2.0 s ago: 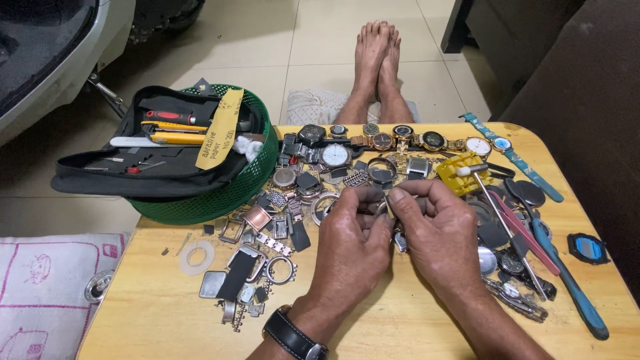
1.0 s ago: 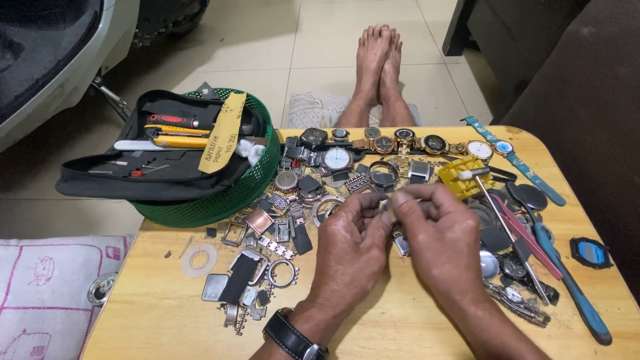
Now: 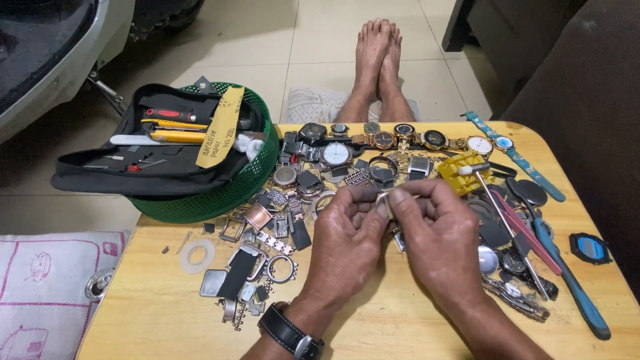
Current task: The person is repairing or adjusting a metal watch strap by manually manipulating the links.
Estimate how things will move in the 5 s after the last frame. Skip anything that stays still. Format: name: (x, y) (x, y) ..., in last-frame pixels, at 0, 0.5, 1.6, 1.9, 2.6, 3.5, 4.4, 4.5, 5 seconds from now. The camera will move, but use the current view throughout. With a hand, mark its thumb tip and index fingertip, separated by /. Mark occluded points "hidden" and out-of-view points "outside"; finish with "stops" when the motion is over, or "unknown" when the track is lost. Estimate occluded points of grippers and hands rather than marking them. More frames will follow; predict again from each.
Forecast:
left hand: (392, 216)/(386, 196) (390, 215)/(386, 196) (391, 219)/(379, 191) (388, 222)/(379, 193) (388, 218)/(385, 197) (391, 218)/(387, 199) (384, 212)/(387, 193) (381, 211)/(388, 190) (373, 205)/(376, 191)

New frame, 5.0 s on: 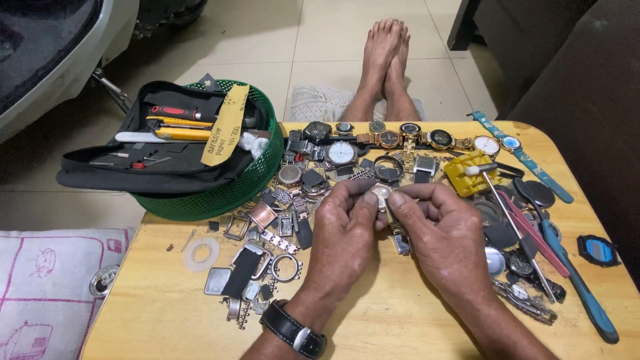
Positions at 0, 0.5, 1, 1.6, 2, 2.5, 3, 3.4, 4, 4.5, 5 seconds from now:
left hand: (377, 201)/(380, 187) (382, 207)/(385, 189) (383, 209)/(387, 191) (379, 207)/(383, 190) (386, 214)/(394, 200) (387, 213)/(380, 185) (387, 212)/(384, 184) (387, 208)/(390, 191) stops
right hand: (396, 206)/(398, 197) (399, 203)/(401, 197) (400, 200)/(401, 195) (399, 200)/(401, 195) (401, 199)/(402, 193) (402, 199)/(403, 194) (403, 199)/(404, 197) (404, 194)/(405, 190) (402, 200)/(404, 196) stops

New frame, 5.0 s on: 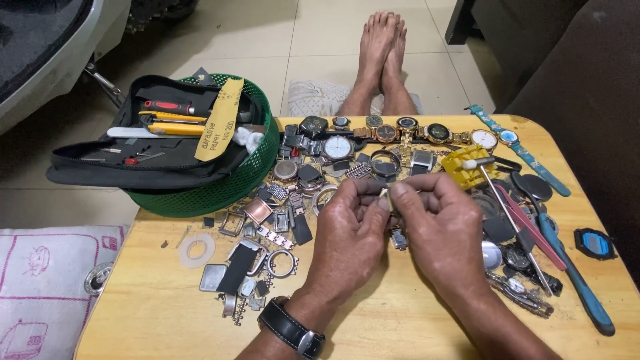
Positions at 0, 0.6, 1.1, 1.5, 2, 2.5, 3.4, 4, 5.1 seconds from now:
left hand: (387, 209)/(388, 190) (389, 211)/(390, 195) (389, 206)/(387, 186) (384, 200)/(382, 185) (378, 194)/(381, 182) (376, 195)/(383, 182) (387, 205)/(390, 189) (382, 199)/(387, 179) (377, 188)/(381, 179)
right hand: (399, 196)/(402, 189) (408, 188)/(411, 185) (406, 190)/(409, 185) (398, 198)/(401, 192) (404, 186)/(403, 188) (402, 185)/(403, 187) (406, 182)/(408, 183) (402, 196)/(402, 195) (406, 176)/(406, 179)

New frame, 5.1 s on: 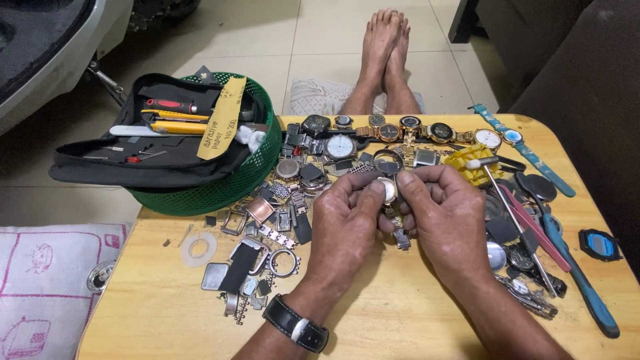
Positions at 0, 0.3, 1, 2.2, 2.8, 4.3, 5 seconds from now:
right hand: (407, 174)/(407, 178) (402, 176)/(403, 178) (399, 184)/(400, 185) (404, 177)/(405, 179) (404, 180)/(405, 182) (401, 184)/(401, 185) (398, 188)/(399, 190)

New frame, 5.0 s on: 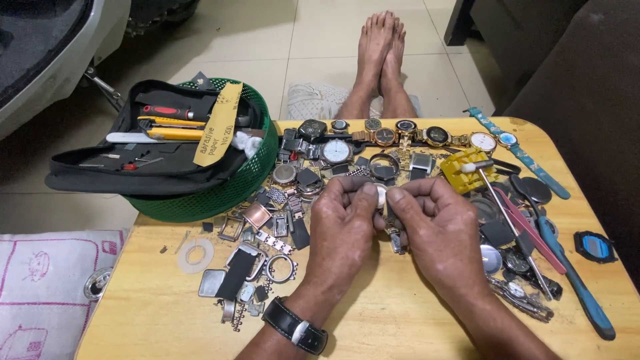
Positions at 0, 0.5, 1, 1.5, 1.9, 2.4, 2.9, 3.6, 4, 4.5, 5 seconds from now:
right hand: (395, 191)/(396, 192) (398, 186)/(397, 187) (397, 192)/(398, 189) (394, 186)/(394, 187) (394, 188)/(391, 188) (395, 193)/(392, 191) (393, 197)/(391, 192) (396, 190)/(391, 189) (400, 185)/(395, 183) (398, 181)/(398, 179) (397, 184)/(393, 183)

